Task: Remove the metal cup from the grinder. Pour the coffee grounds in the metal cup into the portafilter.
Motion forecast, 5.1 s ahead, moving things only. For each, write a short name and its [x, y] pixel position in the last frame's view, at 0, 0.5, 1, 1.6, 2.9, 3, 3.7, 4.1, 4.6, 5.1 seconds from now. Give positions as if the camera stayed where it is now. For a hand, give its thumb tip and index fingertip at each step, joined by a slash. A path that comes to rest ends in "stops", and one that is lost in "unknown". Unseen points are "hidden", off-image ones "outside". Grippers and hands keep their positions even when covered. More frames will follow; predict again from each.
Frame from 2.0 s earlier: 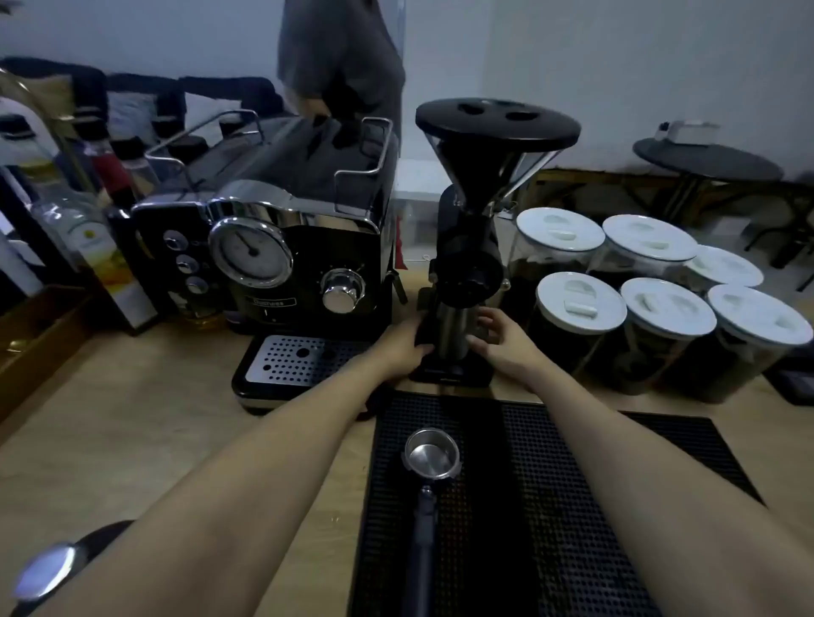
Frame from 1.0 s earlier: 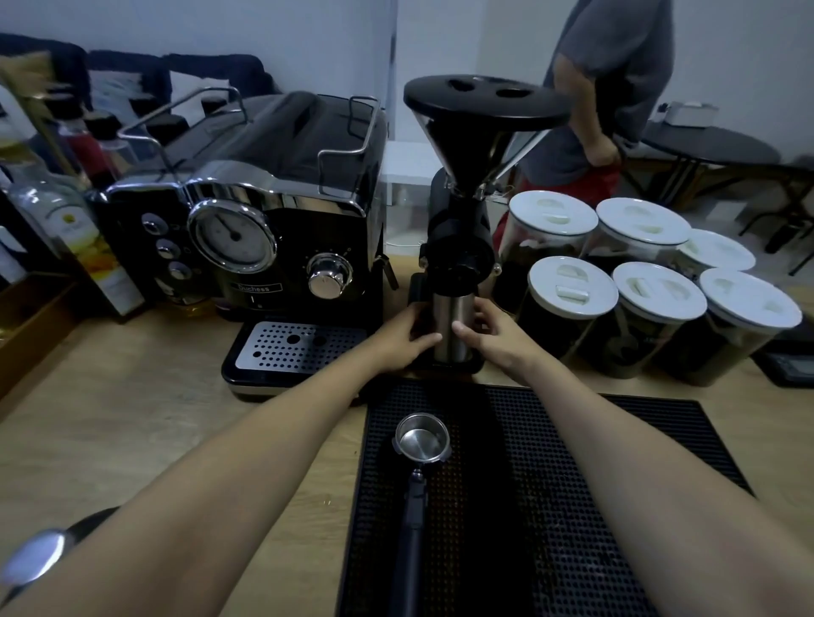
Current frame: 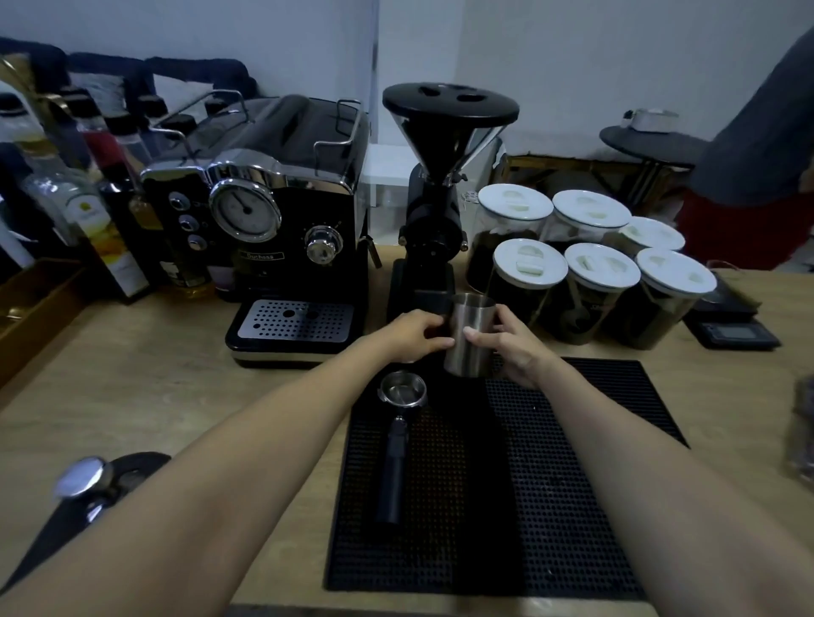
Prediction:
stainless steel cup: [469, 336] [493, 382] [482, 379] [466, 368] [444, 381] [444, 379] [444, 381] [446, 377] [437, 386] [447, 377]
portafilter with black handle: [397, 436] [397, 436] [393, 430] [389, 429] stops
left hand: [452, 340]/[448, 339] [379, 405]/[368, 413] [401, 473]/[373, 475] [359, 464]/[360, 436] [356, 454]/[365, 421] stops
right hand: [461, 333]/[469, 312] [473, 381]/[496, 355] [461, 391]/[490, 350] [456, 398]/[467, 339] [463, 405]/[424, 359] [463, 405]/[424, 359] [464, 403]/[423, 358] [463, 403]/[424, 357] [457, 406]/[415, 362] [465, 402]/[427, 356]

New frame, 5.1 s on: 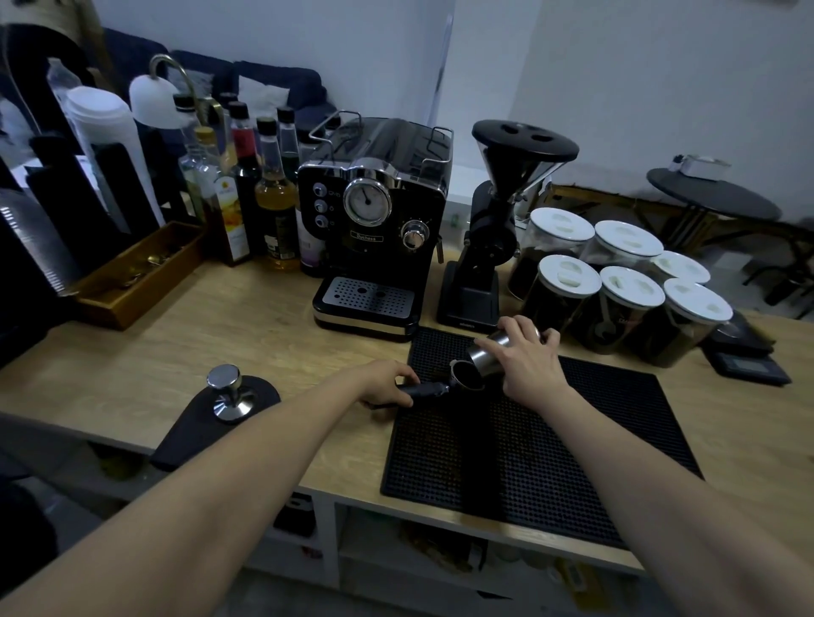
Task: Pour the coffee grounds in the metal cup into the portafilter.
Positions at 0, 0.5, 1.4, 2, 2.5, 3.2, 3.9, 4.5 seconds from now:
stainless steel cup: [491, 354] [489, 355] [511, 348] [486, 358] [480, 357] [475, 362] [488, 363] [515, 354]
left hand: [412, 402]/[418, 381] [412, 402]/[417, 379] [403, 401]/[400, 393] [407, 402]/[403, 388] [408, 403]/[403, 389] [407, 403]/[402, 389] [407, 403]/[401, 390] [404, 393]/[400, 383]
right hand: [503, 375]/[476, 335] [498, 377]/[476, 335] [498, 370]/[516, 326] [497, 375]/[470, 335] [496, 377]/[464, 338] [488, 380]/[455, 342] [492, 382]/[476, 338] [501, 375]/[521, 335]

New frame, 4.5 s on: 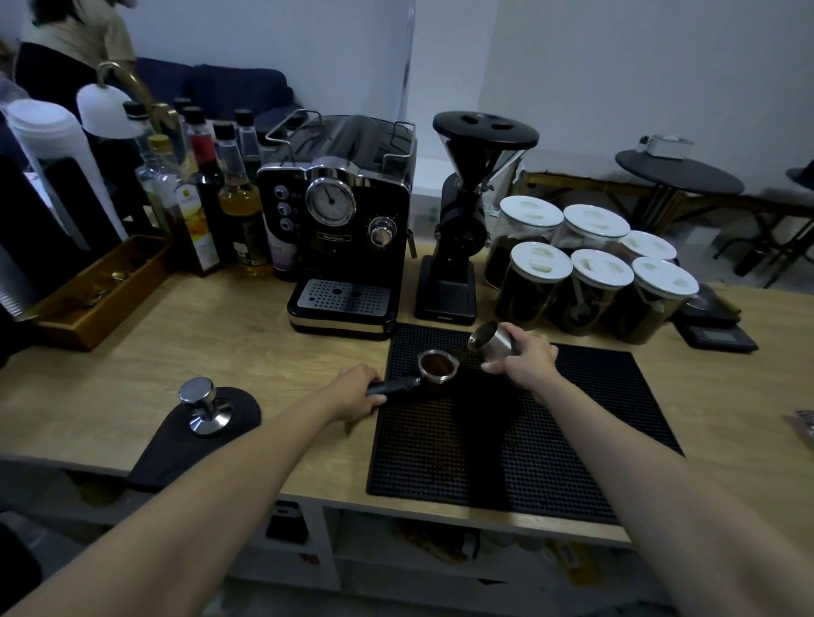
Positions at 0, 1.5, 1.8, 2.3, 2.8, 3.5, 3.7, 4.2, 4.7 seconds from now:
stainless steel cup: [493, 343] [465, 351] [466, 350] [480, 352] [493, 344] [482, 353] [475, 353] [469, 350] [466, 355]
right hand: [481, 365]/[498, 324] [479, 368]/[444, 333] [479, 368]/[446, 332] [487, 371]/[467, 329] [482, 367]/[497, 325] [486, 376]/[475, 329] [486, 369]/[458, 333] [483, 367]/[451, 331] [480, 366]/[447, 332]

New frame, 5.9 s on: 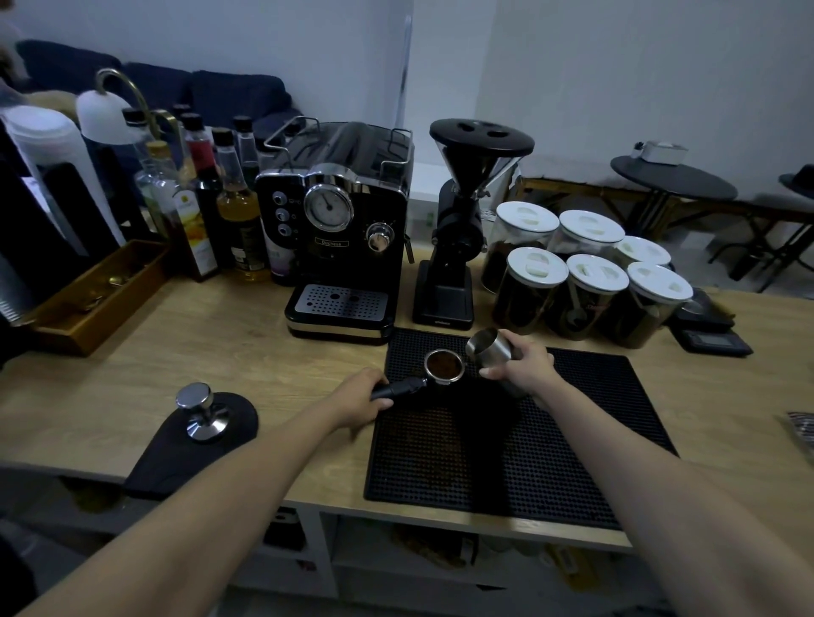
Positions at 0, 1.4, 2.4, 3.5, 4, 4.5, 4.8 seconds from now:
stainless steel cup: [491, 350] [465, 353] [461, 357] [486, 358] [465, 354] [460, 356] [458, 356]
right hand: [482, 371]/[497, 330] [477, 368]/[448, 332] [472, 368]/[441, 337] [478, 385]/[489, 339] [478, 370]/[447, 335] [473, 370]/[440, 337] [471, 370]/[438, 337]

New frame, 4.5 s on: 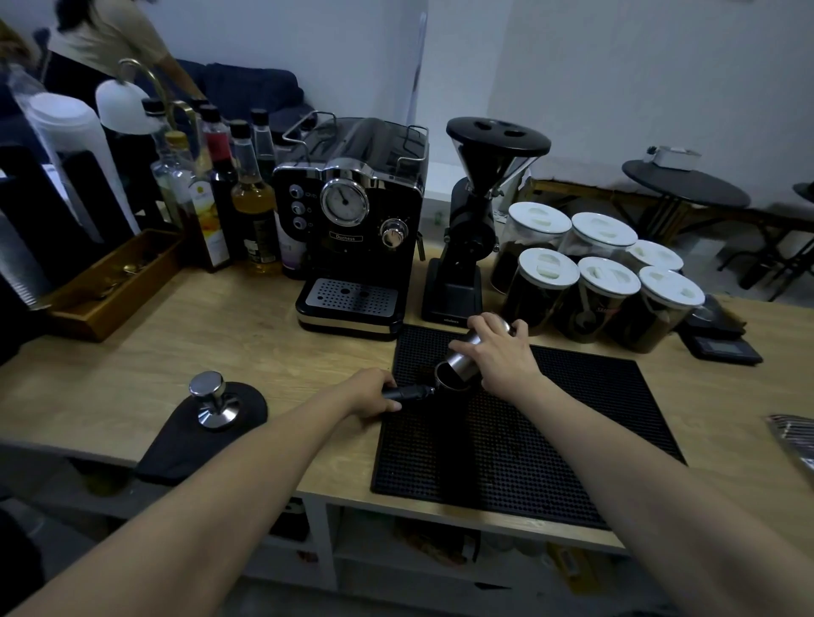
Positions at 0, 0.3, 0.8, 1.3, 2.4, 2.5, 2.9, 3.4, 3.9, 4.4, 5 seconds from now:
stainless steel cup: [469, 355] [467, 355] [478, 354] [480, 357] [499, 347] [498, 347] [499, 347] [497, 344] [486, 355] [476, 354] [473, 353]
right hand: [482, 369]/[450, 335] [479, 369]/[448, 335] [486, 369]/[459, 333] [490, 373]/[467, 335] [488, 368]/[508, 328] [487, 369]/[505, 329] [488, 368]/[505, 327] [487, 366]/[501, 323] [495, 369]/[473, 333] [489, 368]/[458, 334] [485, 366]/[453, 333]

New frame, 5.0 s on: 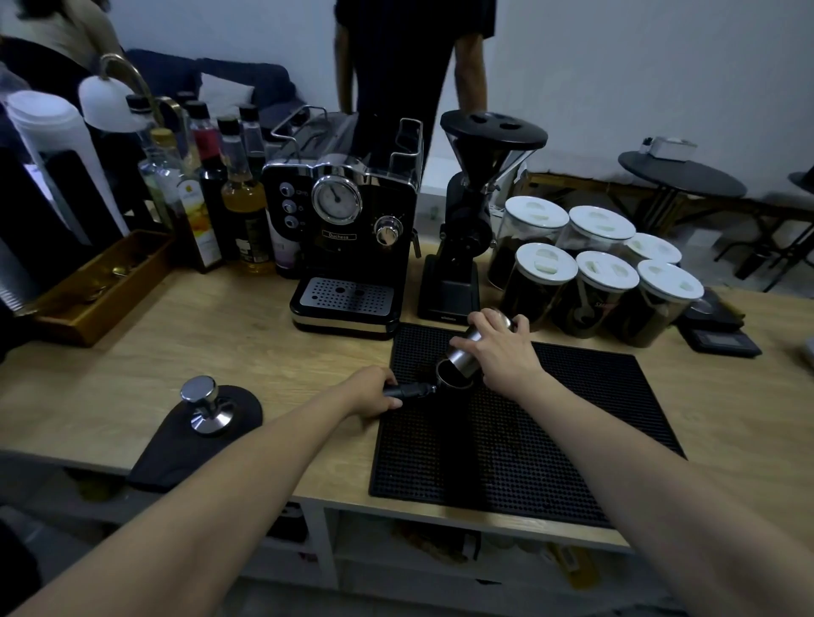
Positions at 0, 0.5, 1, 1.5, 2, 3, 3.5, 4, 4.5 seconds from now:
stainless steel cup: [471, 351] [474, 353] [466, 355] [473, 352] [475, 356] [501, 346] [496, 349] [476, 357] [476, 353]
right hand: [483, 365]/[450, 331] [486, 367]/[457, 331] [480, 369]/[447, 336] [486, 366]/[452, 333] [488, 371]/[458, 335] [490, 367]/[506, 326] [491, 376]/[494, 325] [486, 368]/[457, 334] [487, 367]/[455, 335]

